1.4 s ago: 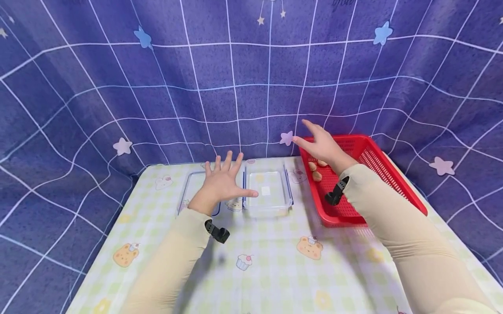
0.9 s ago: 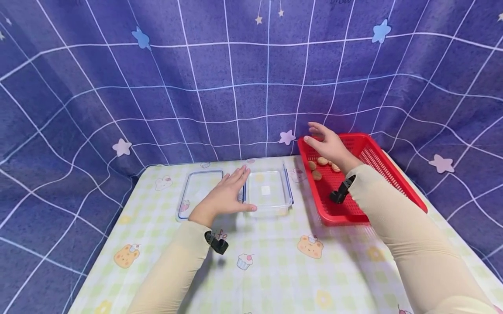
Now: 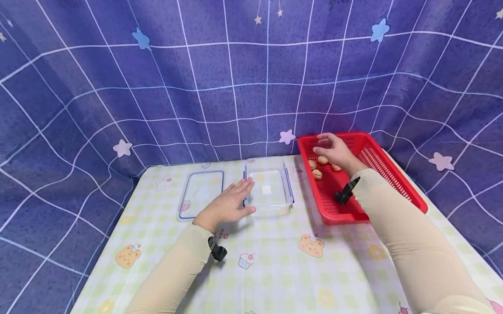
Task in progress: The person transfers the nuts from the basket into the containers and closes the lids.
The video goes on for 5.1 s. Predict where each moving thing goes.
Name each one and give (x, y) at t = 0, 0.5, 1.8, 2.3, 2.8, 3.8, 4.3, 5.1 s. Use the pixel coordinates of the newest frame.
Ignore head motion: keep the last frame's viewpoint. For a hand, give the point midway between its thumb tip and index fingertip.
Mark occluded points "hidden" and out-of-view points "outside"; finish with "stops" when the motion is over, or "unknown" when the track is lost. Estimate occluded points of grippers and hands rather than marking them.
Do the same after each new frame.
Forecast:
right hand: (311, 143) (313, 153) (311, 164) (311, 169) (311, 171) stops

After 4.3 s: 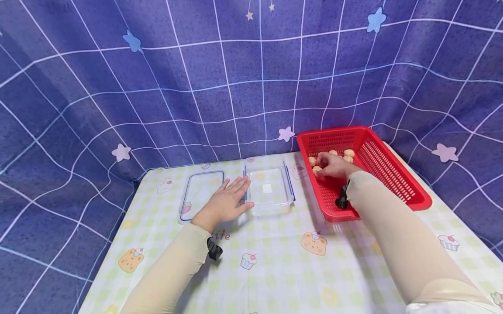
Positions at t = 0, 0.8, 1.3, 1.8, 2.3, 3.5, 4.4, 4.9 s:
tan walnut: (317, 170) (317, 170) (317, 169) (316, 166) (316, 162) (314, 150) (305, 144) (296, 144)
right hand: (311, 170) (312, 171) (310, 169) (310, 166) (311, 162) (310, 149) (298, 144) (291, 144)

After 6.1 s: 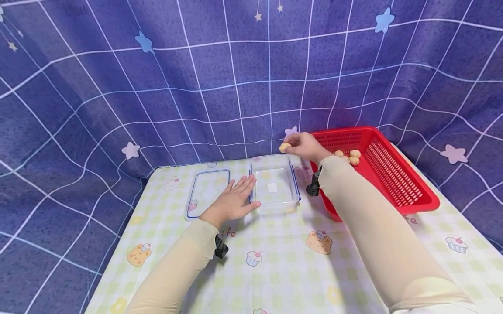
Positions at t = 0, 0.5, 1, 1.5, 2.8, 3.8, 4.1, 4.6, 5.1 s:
tan walnut: (284, 147) (281, 149) (275, 151) (271, 154) (265, 161) (261, 166) (260, 167) stops
right hand: (280, 147) (276, 149) (270, 150) (266, 153) (259, 161) (254, 168) stops

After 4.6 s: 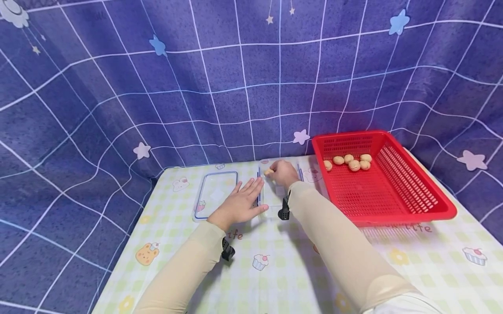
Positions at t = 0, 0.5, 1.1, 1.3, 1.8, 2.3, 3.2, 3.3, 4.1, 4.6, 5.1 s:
right hand: (263, 172) (263, 172) (262, 173) (262, 173) (262, 168) (275, 151) (314, 135) (316, 136) (318, 152) (319, 158) (318, 163)

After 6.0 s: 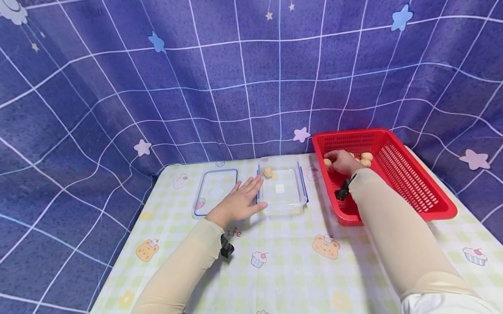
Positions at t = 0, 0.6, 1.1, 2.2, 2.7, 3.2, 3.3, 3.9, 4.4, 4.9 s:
tan walnut: (328, 162) (327, 159) (328, 156) (330, 146) (328, 141) (326, 141) (326, 140) (315, 139) (305, 140) (296, 144)
right hand: (320, 164) (321, 162) (322, 158) (323, 147) (321, 143) (319, 141) (319, 140) (309, 140) (299, 141) (289, 146)

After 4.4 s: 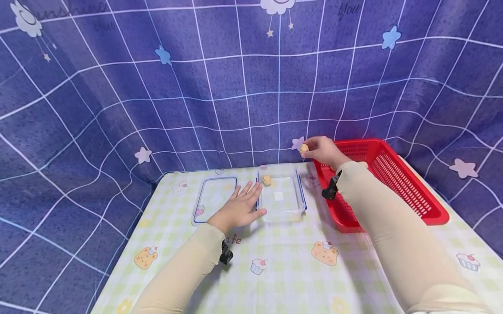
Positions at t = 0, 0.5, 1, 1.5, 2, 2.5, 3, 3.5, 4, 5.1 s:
tan walnut: (303, 148) (294, 153) (288, 154) (283, 158) (281, 161) (279, 165) (275, 170) (271, 174) (271, 179) (268, 187)
right hand: (297, 149) (288, 154) (281, 157) (277, 160) (275, 164) (272, 167) (269, 173) (264, 175) (264, 181) (261, 189)

